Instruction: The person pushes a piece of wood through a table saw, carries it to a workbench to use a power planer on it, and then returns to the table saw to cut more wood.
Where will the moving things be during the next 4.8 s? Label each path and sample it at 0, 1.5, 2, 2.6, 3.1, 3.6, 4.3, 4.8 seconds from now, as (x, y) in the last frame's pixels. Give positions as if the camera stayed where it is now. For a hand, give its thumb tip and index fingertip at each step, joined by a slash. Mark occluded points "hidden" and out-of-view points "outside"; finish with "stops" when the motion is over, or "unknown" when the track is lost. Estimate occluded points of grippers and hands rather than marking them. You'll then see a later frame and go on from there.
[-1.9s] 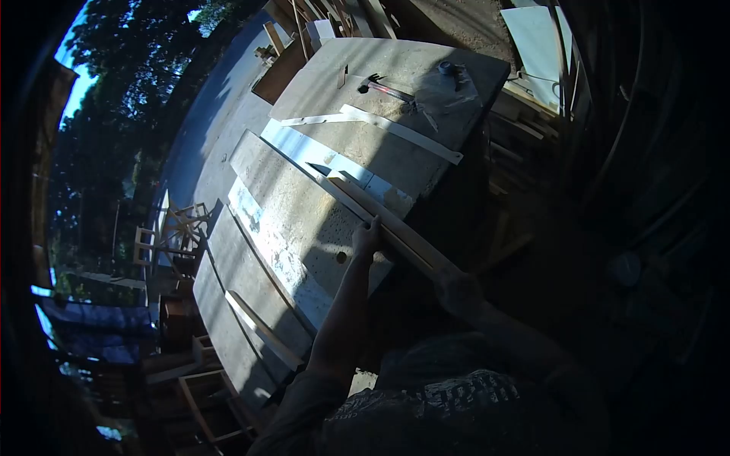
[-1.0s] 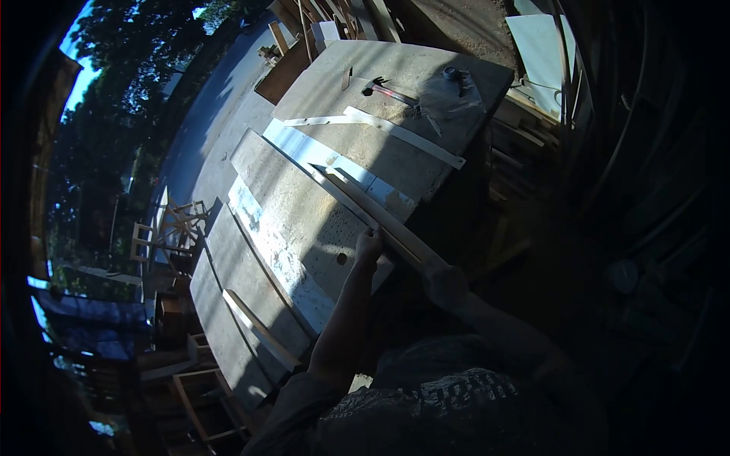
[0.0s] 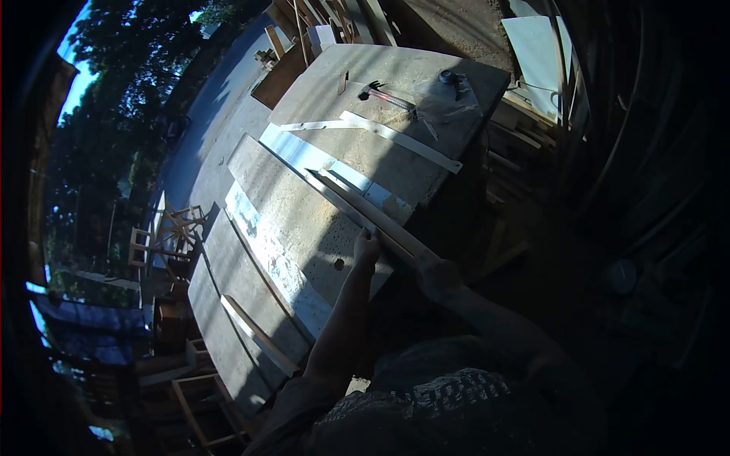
pair of pale wood strips: (359, 220) (358, 219) (378, 232) (379, 232) (377, 230) (367, 224) (358, 215) (353, 211)
single thin wood strip: (374, 217) (374, 216) (394, 228) (394, 227) (393, 226) (383, 220) (380, 214) (376, 210)
left hand: (375, 228)/(375, 229) (375, 226)/(375, 229) (398, 244)/(396, 242) (398, 245)/(396, 240) (396, 244)/(394, 239) (380, 233)/(381, 231) (371, 221)/(367, 220) (364, 215)/(367, 213)
right hand: (420, 271)/(420, 264) (420, 268)/(420, 262) (447, 290)/(446, 283) (448, 287)/(446, 280) (446, 286)/(444, 279) (430, 275)/(429, 268) (415, 256)/(415, 255) (408, 253)/(407, 249)

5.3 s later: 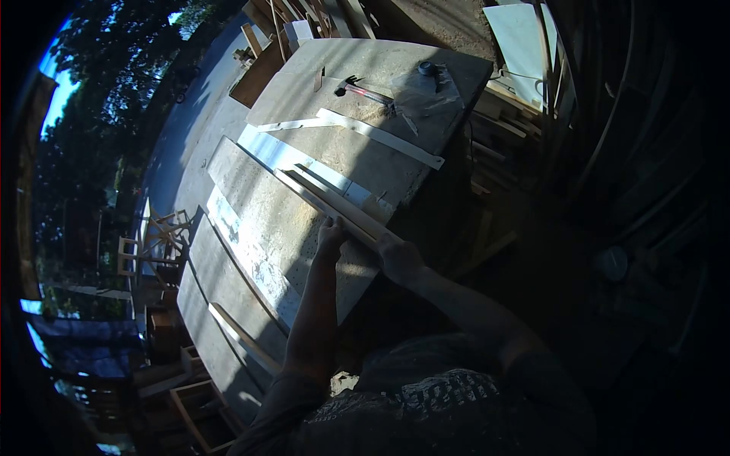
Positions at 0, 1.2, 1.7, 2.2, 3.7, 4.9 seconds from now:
pair of pale wood strips: (328, 211) (314, 203) (305, 199) (307, 205) (253, 316) (249, 316)
single thin wood strip: (350, 211) (332, 204) (326, 196) (323, 206) (261, 286) (223, 323)
left hand: (340, 214)/(343, 212) (325, 203)/(332, 204) (312, 202)/(318, 207) (334, 214)/(328, 218) (261, 326)/(262, 314) (253, 324)/(259, 318)
right hand: (383, 253)/(383, 249) (366, 238)/(368, 236) (348, 229)/(349, 228) (355, 249)/(355, 242) (310, 311)/(297, 294) (246, 358)/(256, 351)

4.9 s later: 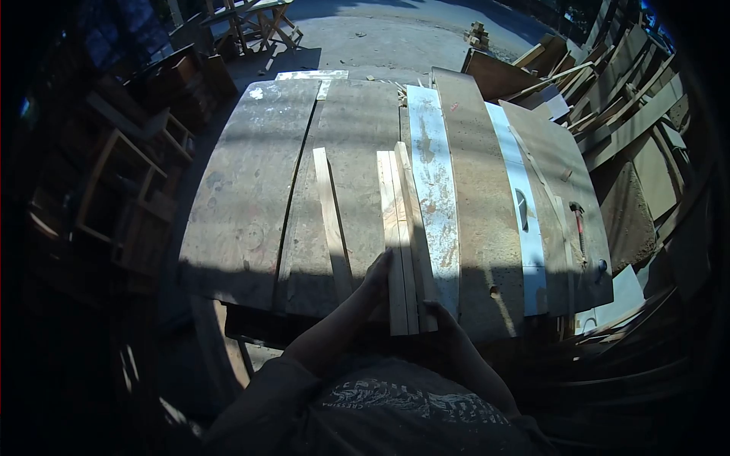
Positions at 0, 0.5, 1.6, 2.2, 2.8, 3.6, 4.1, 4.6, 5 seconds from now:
pair of pale wood strips: (396, 237) (387, 238) (398, 239) (394, 242) (392, 243) (394, 245) (396, 247) (402, 249) (405, 251)
single thin wood strip: (417, 234) (423, 238) (448, 257) (432, 254) (428, 258) (436, 254) (432, 253) (420, 248) (419, 250)
left hand: (391, 249)/(405, 253) (385, 252)/(391, 260) (402, 243)/(406, 251) (389, 250)/(400, 255) (388, 253)/(396, 256) (384, 255)/(396, 257) (387, 258)/(397, 260) (401, 262)/(406, 263) (410, 272)/(411, 273)
right hand: (423, 309)/(415, 302) (422, 312)/(424, 301) (469, 305)/(445, 314) (447, 306)/(437, 312) (443, 307)/(433, 307) (462, 297)/(437, 305) (434, 311)/(432, 307) (419, 313)/(435, 303) (411, 321)/(437, 295)

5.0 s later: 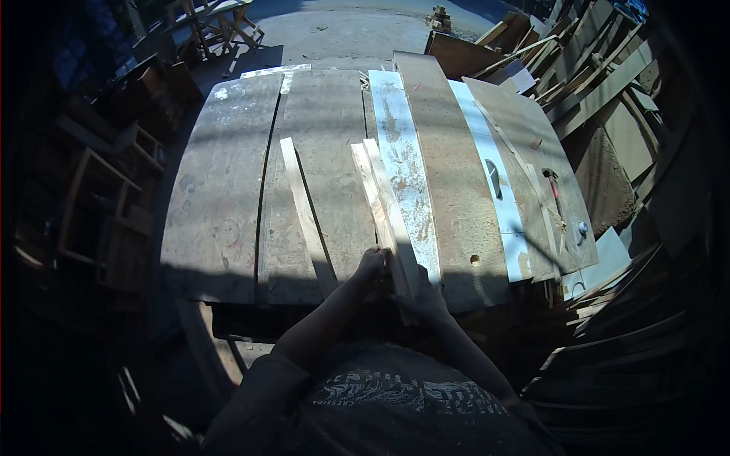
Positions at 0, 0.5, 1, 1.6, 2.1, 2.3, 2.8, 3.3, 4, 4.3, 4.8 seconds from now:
pair of pale wood strips: (380, 228) (391, 230) (399, 229) (406, 234) (392, 235) (391, 228) (388, 28) hidden hidden hidden hidden
single thin wood strip: (394, 225) (400, 229) (406, 229) (414, 233) (402, 235) (403, 228) (401, 28) hidden hidden hidden hidden
short pale wood batten: (307, 213) (307, 213) (307, 213) (307, 213) (307, 213) (307, 213) (302, 213) (301, 213) (327, 215) (335, 216) (330, 229)
left hand: (387, 249)/(389, 250) (399, 245)/(393, 251) (397, 239)/(398, 247) (397, 243)/(401, 246) (327, 218)/(317, 209) (322, 230)/(299, 212) (321, 237)/(302, 216) (318, 233)/(295, 217) (333, 219)/(335, 215) (326, 216)/(341, 212) (311, 219)/(340, 222)
right hand: (394, 296)/(417, 268) (410, 283)/(412, 277) (425, 273)/(413, 277) (438, 274)/(412, 287) (402, 300)/(414, 281) (396, 300)/(409, 280) (416, 47)/(398, 60) (403, 262)/(400, 252) (438, 344)/(435, 345) (448, 360)/(446, 365) (452, 363)/(451, 368)

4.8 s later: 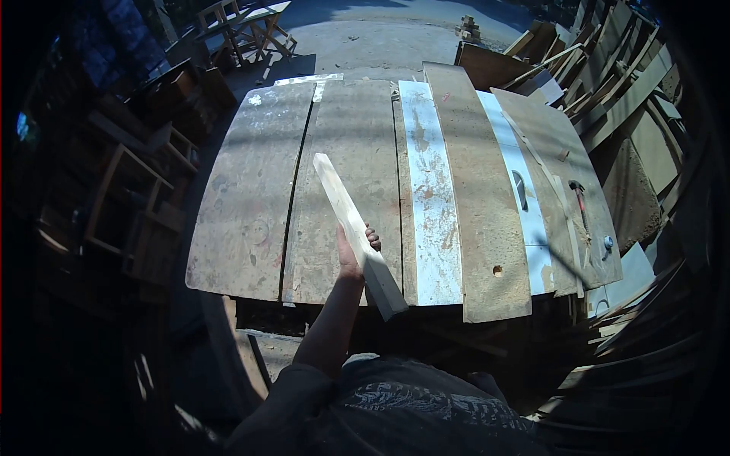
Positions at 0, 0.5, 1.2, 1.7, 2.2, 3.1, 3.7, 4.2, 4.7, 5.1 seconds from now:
short pale wood batten: (356, 231) (391, 243) (481, 389) (481, 401) (463, 449) (396, 428) hidden hidden hidden hidden
long wood batten: hidden hidden hidden hidden (491, 388) (458, 341) (490, 408) (477, 440) (494, 426) (491, 435)
left hand: (338, 222)/(366, 226) (370, 223)/(387, 222) (485, 377)/(457, 375) (490, 405)/(479, 405) (480, 436)/(472, 440) (430, 423)/(419, 429) (489, 413)/(490, 397) (465, 454)/(488, 437) (470, 424)/(479, 411) (470, 426)/(479, 415)
right hand: (469, 373)/(467, 379) (489, 373)/(491, 375) (535, 371)/(536, 347) (523, 396)/(521, 384) (502, 439)/(496, 431) (483, 355)/(484, 343) (551, 408)/(550, 396) (542, 453)/(534, 439) (542, 451)/(529, 452) outside

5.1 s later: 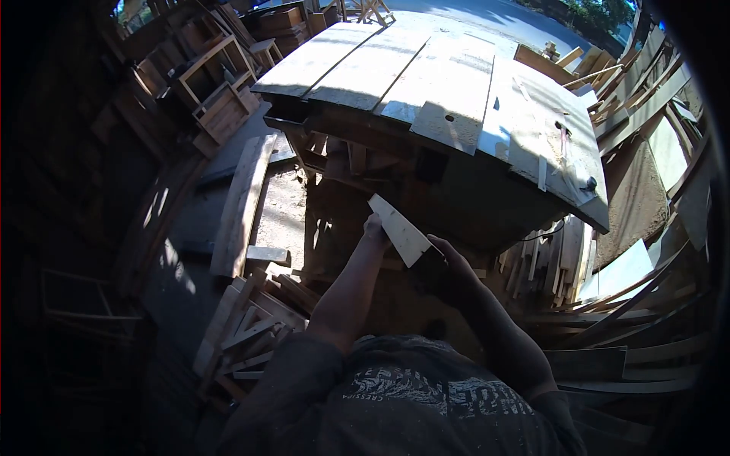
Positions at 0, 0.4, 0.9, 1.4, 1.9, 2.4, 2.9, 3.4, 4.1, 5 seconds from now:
long wood batten: (398, 231) (392, 234) (392, 232) (328, 216) (325, 301) (351, 407) outside hidden hidden outside
left hand: (381, 209)/(395, 207) (374, 215)/(390, 212) (373, 209)/(390, 208) (321, 206)/(330, 204) (296, 296)/(301, 291) (319, 384)/(315, 379) outside outside unknown
right hand: (433, 243)/(415, 248) (423, 234)/(404, 251) (403, 257)/(403, 240) (412, 283)/(406, 270) (498, 299)/(501, 302) (501, 264)/(505, 265) (381, 316)/(381, 315) (299, 413)/(303, 407) outside unknown

